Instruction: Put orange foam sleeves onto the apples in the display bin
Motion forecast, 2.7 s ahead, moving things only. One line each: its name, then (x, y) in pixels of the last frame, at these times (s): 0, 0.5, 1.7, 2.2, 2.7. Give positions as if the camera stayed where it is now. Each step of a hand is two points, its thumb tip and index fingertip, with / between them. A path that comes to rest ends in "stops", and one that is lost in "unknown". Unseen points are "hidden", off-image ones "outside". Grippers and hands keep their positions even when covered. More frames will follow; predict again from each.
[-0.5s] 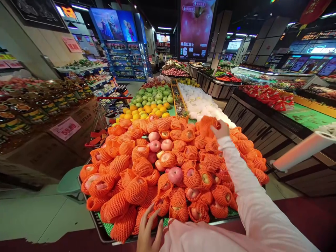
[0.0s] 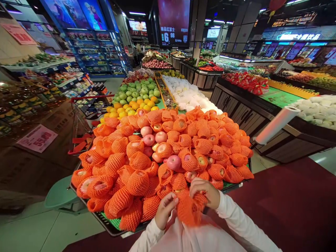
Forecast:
pink-red apple: (174, 162) (174, 162) hidden (167, 163) (169, 177)
orange foam net sleeve: (190, 207) (180, 219) (173, 166) (172, 179) (173, 196)
left hand: (177, 199)/(176, 204) (168, 198)/(169, 201) (167, 161)/(163, 164) (161, 170)/(161, 164) (161, 179)/(167, 180)
right hand: (191, 203)/(191, 203) (180, 196)/(169, 204) (176, 156)/(175, 155) (172, 161)/(168, 156) (175, 180)/(168, 175)

